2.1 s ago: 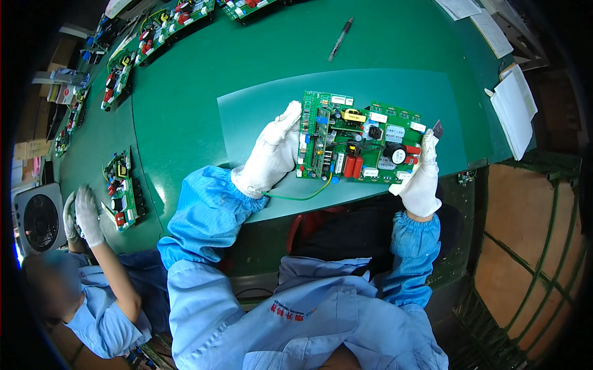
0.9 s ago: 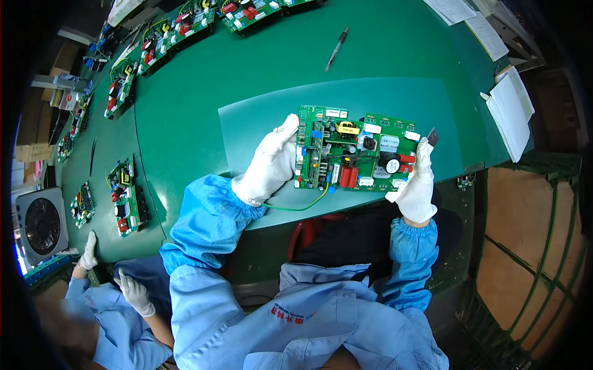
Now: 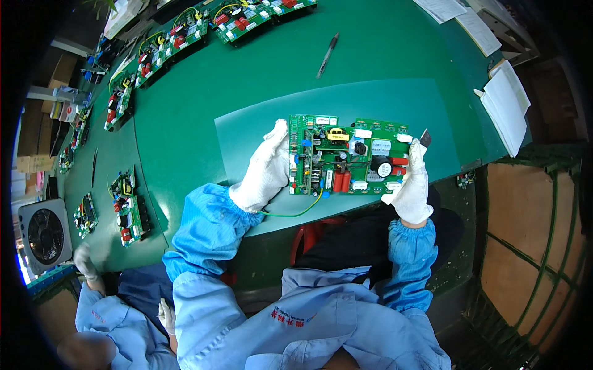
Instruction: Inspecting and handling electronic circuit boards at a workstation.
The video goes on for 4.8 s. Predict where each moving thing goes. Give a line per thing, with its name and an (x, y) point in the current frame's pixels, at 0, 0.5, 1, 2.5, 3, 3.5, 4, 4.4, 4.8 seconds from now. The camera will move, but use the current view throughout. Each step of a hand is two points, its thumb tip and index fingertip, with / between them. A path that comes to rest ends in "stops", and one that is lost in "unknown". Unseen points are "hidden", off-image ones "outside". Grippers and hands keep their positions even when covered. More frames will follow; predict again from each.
left hand: (283, 122)/(302, 125) (277, 121)/(310, 121) (274, 121)/(303, 121) (277, 124)/(299, 120) (276, 123)/(298, 120) (277, 123)/(301, 121) (277, 131)/(294, 124) (276, 124)/(288, 121) (276, 123)/(288, 119)

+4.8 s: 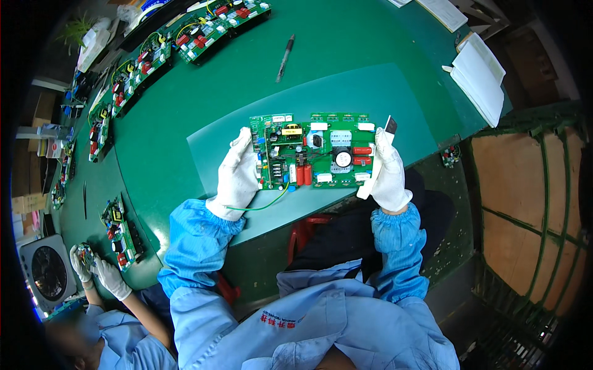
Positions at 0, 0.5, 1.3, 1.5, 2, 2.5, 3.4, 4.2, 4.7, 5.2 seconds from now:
large green circuit board with yellow-green wire: (310, 152) (311, 152) (312, 151) (312, 151) (311, 150) (311, 149) (315, 145) (315, 147) (304, 135) (314, 157)
left hand: (241, 132)/(253, 127) (243, 133)/(256, 127) (242, 131)/(260, 126) (243, 132)/(260, 127) (244, 131)/(255, 130) (247, 132)/(248, 135) (259, 135)/(255, 101) (273, 157)/(286, 139) (268, 154)/(263, 121) (270, 156)/(279, 144)
right hand: (378, 140)/(359, 135) (383, 137)/(359, 138) (381, 139)/(359, 140) (378, 141)/(359, 138) (378, 138)/(357, 137) (369, 146)/(361, 134) (382, 136)/(357, 135) (387, 130)/(362, 126) (393, 126)/(362, 129) (387, 136)/(362, 138)

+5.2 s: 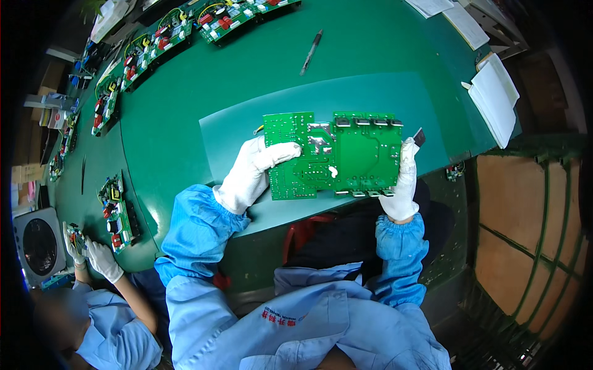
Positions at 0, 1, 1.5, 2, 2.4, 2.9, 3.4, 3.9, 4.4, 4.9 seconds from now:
large green circuit board with yellow-green wire: (332, 155) (342, 159) (343, 159) (342, 158) (342, 159) (351, 181) (344, 193) stops
left hand: (289, 149)/(298, 138) (266, 124)/(300, 124) (266, 122)/(302, 123) (267, 120)/(303, 126) (266, 120)/(302, 125) (311, 181)/(318, 150) (312, 193)/(324, 151) (313, 187)/(322, 142) (314, 190)/(322, 147) (312, 191)/(321, 150)
right hand: (406, 144)/(380, 143) (418, 150)/(396, 138) (418, 148)/(396, 138) (419, 147)/(397, 137) (419, 147)/(397, 139) (417, 136)/(385, 125) (421, 140)/(392, 131) stops

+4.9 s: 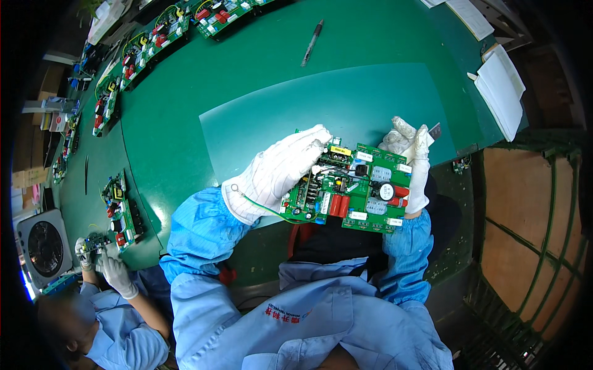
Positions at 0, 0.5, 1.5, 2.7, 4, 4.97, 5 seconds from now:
large green circuit board with yellow-green wire: (348, 187) (347, 182) (347, 181) (345, 180) (347, 176) (341, 142) (340, 141)
left hand: (315, 185)/(323, 144) (312, 165)/(323, 133) (310, 159)/(326, 130) (305, 139)/(317, 134) (299, 114)/(319, 119) (307, 158)/(306, 126) (306, 158)/(304, 128)
right hand: (425, 130)/(395, 123) (426, 130)/(396, 121) (426, 129)/(394, 121) (425, 130)/(395, 122) (422, 128)/(390, 122) (394, 152)/(406, 125) (397, 150)/(406, 124)

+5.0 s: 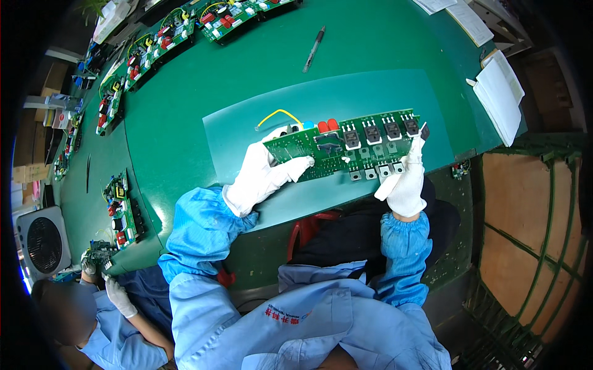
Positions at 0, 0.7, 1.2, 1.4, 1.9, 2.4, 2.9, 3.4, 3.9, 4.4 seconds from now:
large green circuit board with yellow-green wire: (340, 145) (342, 155) (355, 200) (356, 201) (354, 199) (342, 171) (338, 158) (335, 151) (323, 144) (336, 144)
small blade tool with white handle: (424, 134) (424, 137) (434, 142) (436, 144) (431, 139) (422, 135) (422, 133) (418, 186) (393, 292) (363, 203)
left hand: (307, 161)/(306, 132) (303, 162)/(309, 140) (312, 195)/(327, 183) (316, 197)/(335, 185) (312, 218)/(338, 169) (303, 183)/(309, 161) (307, 168)/(313, 147) (305, 142)/(308, 147) (281, 133)/(285, 132) (302, 164)/(302, 120)
right hand: (396, 155)/(405, 130) (413, 146)/(398, 128) (426, 136)/(394, 131) (428, 138)/(397, 131) (422, 135)/(393, 131) (418, 141)/(382, 133) (391, 153)/(395, 130) (403, 180)/(399, 156) (322, 350)/(327, 330) (376, 188)/(371, 165)

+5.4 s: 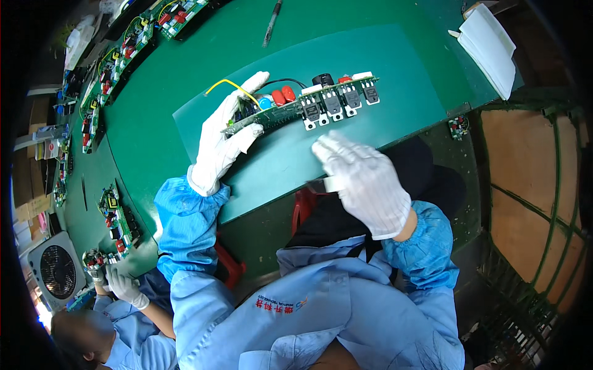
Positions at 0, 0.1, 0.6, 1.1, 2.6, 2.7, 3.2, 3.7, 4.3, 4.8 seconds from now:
large green circuit board with yellow-green wire: (298, 105) (297, 106) (303, 111) (288, 111) (288, 118) stops
small blade tool with white handle: (326, 185) (343, 168) (339, 163) (370, 143) (332, 142) (332, 142) (334, 150) (333, 141) stops
left hand: (259, 126)/(259, 81) (259, 129)/(259, 83) (266, 130)/(252, 78) (239, 129)/(245, 101) (238, 132)/(232, 116) (239, 133)/(232, 116) (236, 129)/(237, 117) (235, 135)/(234, 122) (237, 132)/(238, 119) (240, 134)/(239, 122)
right hand: (335, 169)/(325, 144) (349, 154)/(340, 132) (347, 155)/(339, 131) (367, 155)/(375, 129) (342, 158)/(346, 151) (341, 157)/(343, 149) (346, 166)/(347, 155) (346, 160)/(348, 150) stops

